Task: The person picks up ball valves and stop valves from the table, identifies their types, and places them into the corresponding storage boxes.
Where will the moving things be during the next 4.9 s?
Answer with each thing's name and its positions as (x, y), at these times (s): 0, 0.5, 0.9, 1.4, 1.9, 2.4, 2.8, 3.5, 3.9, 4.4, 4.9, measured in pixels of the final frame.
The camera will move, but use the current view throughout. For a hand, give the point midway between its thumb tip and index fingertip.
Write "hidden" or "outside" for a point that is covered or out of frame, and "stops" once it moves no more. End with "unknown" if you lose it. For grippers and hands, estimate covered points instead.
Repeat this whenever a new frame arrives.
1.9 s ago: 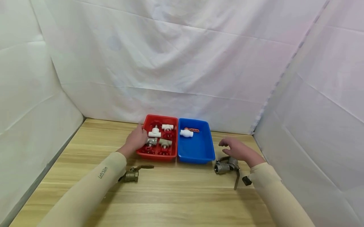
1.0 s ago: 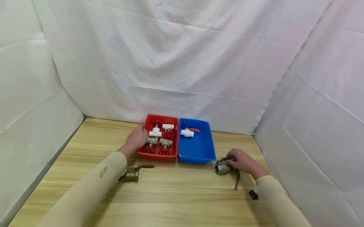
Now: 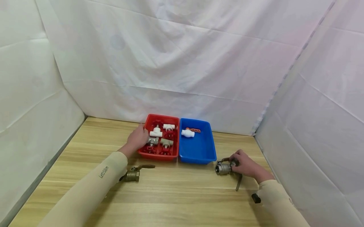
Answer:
silver ball valve with gray lever: (235, 165) (235, 164) (235, 164) (234, 165) (235, 165) (235, 166) (236, 165) (237, 160) (234, 155) (229, 150) (224, 146)
right hand: (231, 166) (231, 165) (231, 165) (231, 164) (231, 165) (232, 167) (235, 166) (235, 161) (232, 156) (226, 151) (220, 146)

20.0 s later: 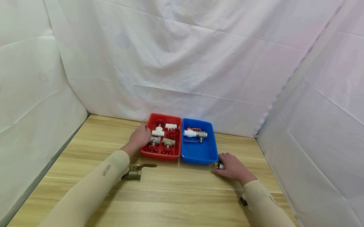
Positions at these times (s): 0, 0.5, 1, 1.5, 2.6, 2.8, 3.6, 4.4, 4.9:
steel ball valve with brown lever: (222, 166) (221, 165) (221, 165) (222, 165) (226, 162) (227, 162) (229, 157) (230, 154) (228, 152)
right hand: (215, 167) (215, 166) (215, 166) (217, 167) (222, 166) (223, 165) (225, 161) (225, 157) (224, 156)

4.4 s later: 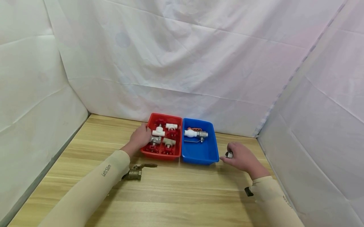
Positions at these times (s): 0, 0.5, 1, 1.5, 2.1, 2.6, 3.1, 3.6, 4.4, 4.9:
steel ball valve with brown lever: (230, 154) (229, 152) (227, 151) (224, 149) (221, 147) (219, 145) (215, 144) (210, 143) (202, 141) (199, 139)
right hand: (226, 158) (224, 156) (223, 155) (220, 153) (217, 150) (214, 149) (210, 148) (206, 146) (197, 143) (194, 142)

